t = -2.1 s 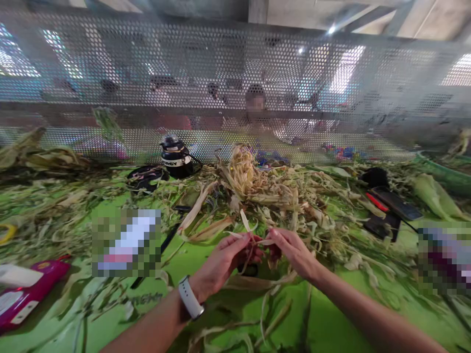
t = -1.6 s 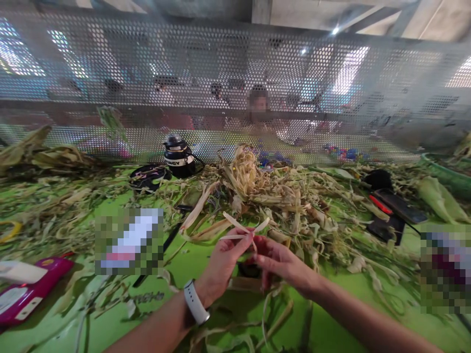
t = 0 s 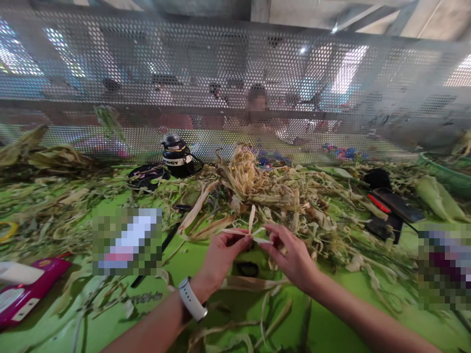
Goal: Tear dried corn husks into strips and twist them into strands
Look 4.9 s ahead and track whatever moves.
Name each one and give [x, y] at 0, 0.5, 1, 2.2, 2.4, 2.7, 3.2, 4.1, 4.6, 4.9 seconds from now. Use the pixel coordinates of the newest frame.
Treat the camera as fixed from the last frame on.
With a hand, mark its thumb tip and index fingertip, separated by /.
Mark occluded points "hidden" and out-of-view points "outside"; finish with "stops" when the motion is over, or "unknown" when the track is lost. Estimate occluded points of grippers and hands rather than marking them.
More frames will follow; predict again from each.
knotted pale corn husk strips: [251, 236] [257, 248] [256, 242] [250, 234] [250, 233] [256, 238] [252, 234] [257, 239] [254, 244] [258, 243]
left hand: [254, 239]/[251, 233] [260, 258]/[265, 258] [259, 247]/[256, 239] [253, 237]/[252, 232] [252, 235]/[251, 231] [258, 243]/[257, 237] [253, 237]/[251, 233] [261, 246]/[257, 243] [260, 247]/[256, 245] [264, 250]/[260, 247]
right hand: [264, 241]/[262, 227] [263, 246]/[261, 250] [262, 241]/[263, 247] [264, 253]/[257, 252] [262, 245]/[261, 246] [262, 241]/[262, 246] [262, 238]/[262, 236] [266, 238]/[266, 233] [261, 251]/[257, 250] [258, 251]/[257, 224]

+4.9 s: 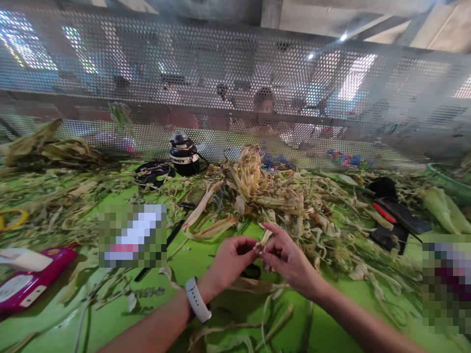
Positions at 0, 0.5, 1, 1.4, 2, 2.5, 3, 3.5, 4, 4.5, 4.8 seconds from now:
knotted pale corn husk strips: [262, 245] [263, 249] [261, 252] [269, 261] [271, 263] [271, 264] [261, 241] [261, 242] [260, 241] [261, 243] [260, 245]
left hand: [267, 253]/[263, 250] [261, 254]/[268, 250] [257, 259]/[265, 260] [268, 270]/[272, 273] [277, 273]/[271, 276] [274, 274]/[270, 282] [266, 249]/[263, 246] [263, 246]/[261, 245] [261, 243]/[260, 242] [260, 245]/[259, 244] [266, 255]/[259, 247]
right hand: [262, 253]/[261, 226] [263, 259]/[260, 225] [259, 254]/[263, 244] [268, 245]/[269, 249] [268, 242]/[268, 243] [269, 238]/[273, 249] [267, 245]/[273, 261] [270, 243]/[277, 258] [273, 243]/[280, 258] [279, 242]/[283, 257] [270, 247]/[274, 262]

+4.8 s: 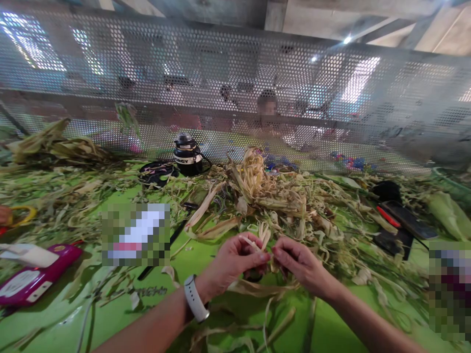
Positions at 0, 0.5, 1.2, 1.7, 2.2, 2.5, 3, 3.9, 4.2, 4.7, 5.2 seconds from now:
knotted pale corn husk strips: [263, 247] [260, 244] [259, 244] [272, 278] [270, 264] [268, 258] [261, 237] [258, 235] [256, 234] [260, 242] [271, 263]
left hand: [269, 257]/[262, 248] [267, 247]/[259, 249] [264, 245]/[258, 249] [285, 285]/[274, 295] [278, 268]/[273, 278] [272, 260]/[269, 267] [265, 245]/[267, 235] [260, 238]/[263, 232] [256, 235]/[259, 231] [266, 244]/[262, 247] [279, 271]/[268, 280]
right hand: [273, 249]/[277, 264] [272, 252]/[279, 268] [277, 252]/[285, 269] [266, 260]/[263, 261] [272, 248]/[268, 250] [276, 239]/[273, 232] [262, 260]/[255, 261] [261, 272]/[262, 280] [261, 275]/[261, 281] [270, 245]/[275, 264] [271, 252]/[270, 254]

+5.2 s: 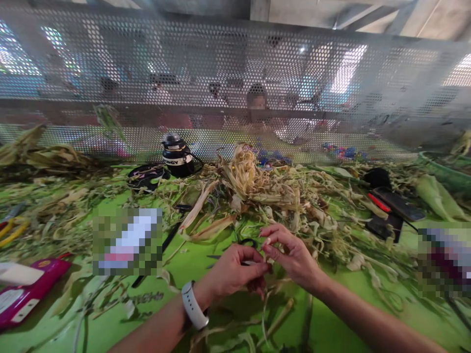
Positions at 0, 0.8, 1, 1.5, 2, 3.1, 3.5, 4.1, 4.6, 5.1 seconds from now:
knotted pale corn husk strips: [266, 258] [267, 256] [264, 254] [267, 260] [267, 267] [265, 261] [256, 242] [252, 240] [261, 245] [262, 254]
left hand: [274, 265]/[264, 275] [271, 266]/[264, 242] [268, 265]/[260, 243] [274, 265]/[268, 277] [275, 274]/[268, 290] [271, 261]/[268, 270] [259, 244]/[260, 246] [253, 236]/[255, 238] [256, 242]/[263, 240] [260, 247]/[264, 254]
right hand: [265, 247]/[264, 250] [264, 245]/[267, 253] [261, 250]/[267, 256] [262, 248]/[265, 256] [264, 252]/[263, 254] [266, 234]/[271, 245] [271, 234]/[281, 251] [270, 251]/[260, 229] [262, 254]/[259, 263] [272, 259]/[270, 269]

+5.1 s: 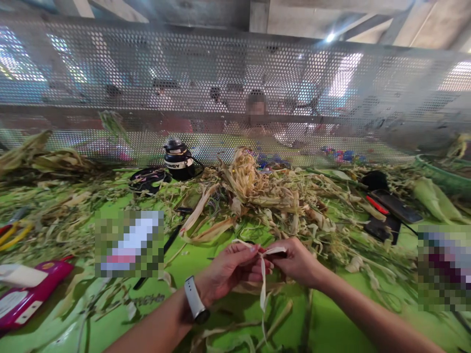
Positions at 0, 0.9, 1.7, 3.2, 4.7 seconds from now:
knotted pale corn husk strips: [262, 255] [262, 246] [260, 259] [251, 248] [259, 254]
left hand: [260, 249]/[264, 255] [246, 230]/[246, 225] [264, 249]/[259, 257] [251, 238]/[247, 245] [260, 248]/[256, 256]
right hand: [271, 260]/[270, 271] [267, 249]/[264, 257] [261, 262]/[259, 271] [263, 251]/[269, 269] [257, 263]/[255, 276]

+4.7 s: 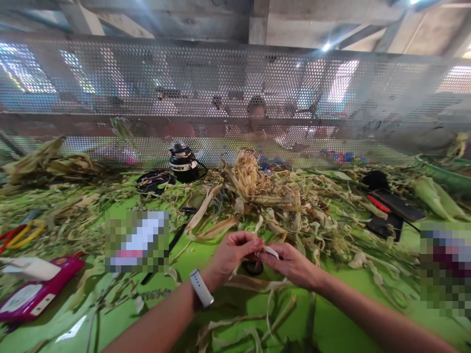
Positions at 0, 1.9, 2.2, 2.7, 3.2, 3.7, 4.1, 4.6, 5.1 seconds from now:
knotted pale corn husk strips: [262, 248] [262, 224] [263, 226] [260, 234] [249, 226] [251, 228] [253, 232] [260, 239] [262, 234]
left hand: [264, 242]/[259, 250] [246, 224]/[250, 225] [255, 238]/[257, 222] [260, 241]/[266, 233] unknown
right hand: [261, 255]/[259, 269] [269, 232]/[271, 243] [270, 238]/[270, 248] [267, 238]/[263, 243] [255, 257]/[253, 266] [256, 251]/[257, 262] [267, 254]/[260, 249] [269, 237]/[268, 243] [267, 236]/[267, 243]

